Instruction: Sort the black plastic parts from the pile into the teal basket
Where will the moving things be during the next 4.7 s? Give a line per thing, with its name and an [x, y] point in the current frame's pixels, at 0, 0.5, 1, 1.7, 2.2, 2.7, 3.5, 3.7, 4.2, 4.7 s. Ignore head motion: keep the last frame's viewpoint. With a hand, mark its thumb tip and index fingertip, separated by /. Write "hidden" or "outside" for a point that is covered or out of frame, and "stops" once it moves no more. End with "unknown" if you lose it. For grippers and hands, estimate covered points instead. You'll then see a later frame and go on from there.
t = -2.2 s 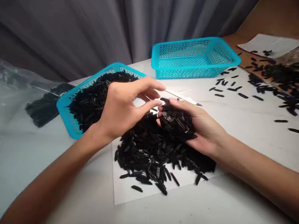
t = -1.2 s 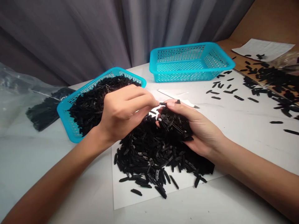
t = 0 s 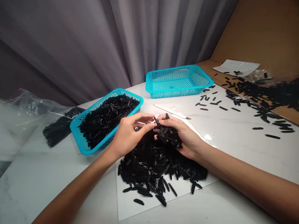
left hand: [158, 125]/[157, 118] [154, 123]/[150, 123] [151, 122]/[151, 124] [149, 121]/[150, 126] [124, 104]/[122, 97] [154, 134]/[158, 131] [150, 126]/[150, 125] [150, 125]/[150, 124] [146, 124]/[148, 123] [163, 142]/[166, 137]
right hand: [159, 121]/[160, 122] [156, 122]/[158, 124] [156, 120]/[157, 126] [156, 121]/[157, 126] [157, 119]/[155, 122] [156, 121]/[154, 123] [156, 123]/[157, 127] [156, 121]/[155, 125] [155, 121]/[156, 125] [155, 121]/[153, 123]

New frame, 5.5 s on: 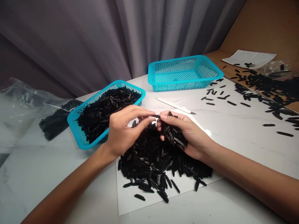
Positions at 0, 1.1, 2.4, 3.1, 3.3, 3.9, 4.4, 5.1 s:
small black plastic part: hidden hidden [156, 117] [141, 104] hidden hidden hidden hidden
small black plastic part: hidden hidden hidden hidden hidden [160, 122] [155, 115] [156, 118]
left hand: [153, 118]/[155, 116] [129, 101]/[128, 94] [152, 119]/[155, 117] [137, 107]/[137, 107] [133, 104]/[131, 95] [156, 123]/[160, 122] [154, 116]/[153, 113] [155, 120]/[157, 116]
right hand: [158, 115]/[161, 120] [161, 111]/[155, 115] [158, 116]/[159, 121] [159, 115]/[159, 120] [161, 113]/[158, 117] [160, 114]/[158, 117] [157, 118]/[157, 121] [157, 119]/[159, 121]

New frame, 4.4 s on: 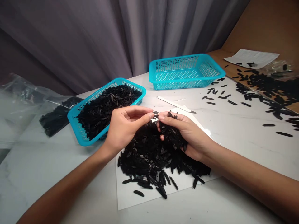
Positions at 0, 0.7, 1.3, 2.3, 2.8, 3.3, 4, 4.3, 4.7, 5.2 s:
small black plastic part: [156, 113] [157, 116] [157, 116] [158, 117] [157, 122] hidden hidden hidden hidden hidden
left hand: [155, 114]/[154, 111] [156, 117]/[158, 114] [150, 122]/[154, 119] [152, 123]/[158, 123] [154, 133]/[158, 138] [141, 110]/[140, 103] [162, 136]/[162, 132] [162, 136]/[163, 132] [155, 116]/[156, 114] [156, 119]/[158, 115]
right hand: [158, 116]/[158, 119] [158, 117]/[159, 119] [159, 115]/[160, 121] [160, 114]/[164, 120] [157, 117]/[162, 123] [159, 113]/[158, 117] [157, 113]/[156, 122] [154, 118]/[158, 127] [157, 114]/[157, 121] [155, 119]/[157, 123]

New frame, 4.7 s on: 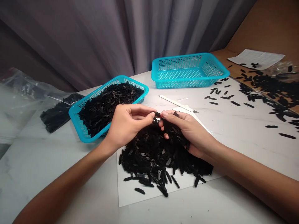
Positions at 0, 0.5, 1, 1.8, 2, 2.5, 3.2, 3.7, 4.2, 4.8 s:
small black plastic part: [158, 114] [158, 116] [159, 114] [157, 117] [157, 118] [156, 119] [156, 121] stops
left hand: [158, 114]/[159, 113] [160, 117]/[161, 113] [162, 118]/[156, 111] [161, 115]/[158, 111] [162, 116]/[159, 112] [160, 111]/[159, 110] [159, 117]/[158, 118] [160, 118]/[160, 117] [158, 116]/[158, 117] [149, 121]/[157, 122]
right hand: [160, 112]/[160, 119] [158, 118]/[160, 121] [159, 115]/[160, 122] [157, 118]/[160, 124] [157, 120]/[160, 125] [155, 122]/[160, 127] [155, 126]/[158, 129] [156, 127]/[159, 129] [156, 128]/[157, 127] [154, 128]/[160, 128]

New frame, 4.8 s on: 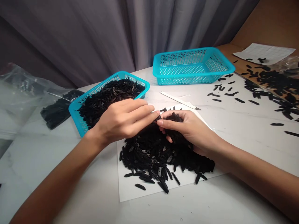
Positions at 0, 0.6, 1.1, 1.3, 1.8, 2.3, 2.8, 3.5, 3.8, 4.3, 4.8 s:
handful of black plastic parts: [179, 136] [179, 134] [180, 126] [180, 130] [181, 131] [182, 127] [183, 129] [183, 128] [183, 131] [181, 131] [180, 129]
small black plastic part: [158, 118] [158, 120] [158, 120] [157, 119] [158, 122] [160, 114] [162, 112] hidden hidden hidden hidden
left hand: [150, 118]/[159, 118] [153, 117]/[154, 122] [151, 117]/[155, 124] [150, 118]/[153, 125] [153, 121]/[153, 123] [163, 125]/[163, 112] [164, 116]/[163, 109] [131, 93]/[130, 85] [161, 111]/[162, 105] [165, 116]/[159, 104] [160, 113]/[154, 102]
right hand: [155, 124]/[161, 125] [156, 129]/[158, 125] [160, 123]/[161, 122] [164, 122]/[161, 121] [164, 121]/[159, 122] [160, 115]/[164, 119] [162, 113]/[167, 118] [167, 103]/[162, 112] [162, 111]/[161, 118] [162, 112]/[161, 109] [161, 113]/[161, 110]

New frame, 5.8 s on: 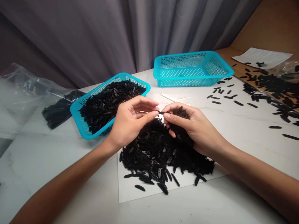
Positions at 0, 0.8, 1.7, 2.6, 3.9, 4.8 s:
left hand: [162, 113]/[158, 106] [138, 92]/[137, 88] [160, 109]/[157, 110] [160, 111]/[159, 116] [156, 112]/[159, 111] [161, 116]/[163, 112]
right hand: [163, 113]/[164, 114] [164, 110]/[160, 114] [163, 114]/[165, 117] [163, 112]/[168, 121] [160, 118]/[159, 113] [165, 111]/[168, 118]

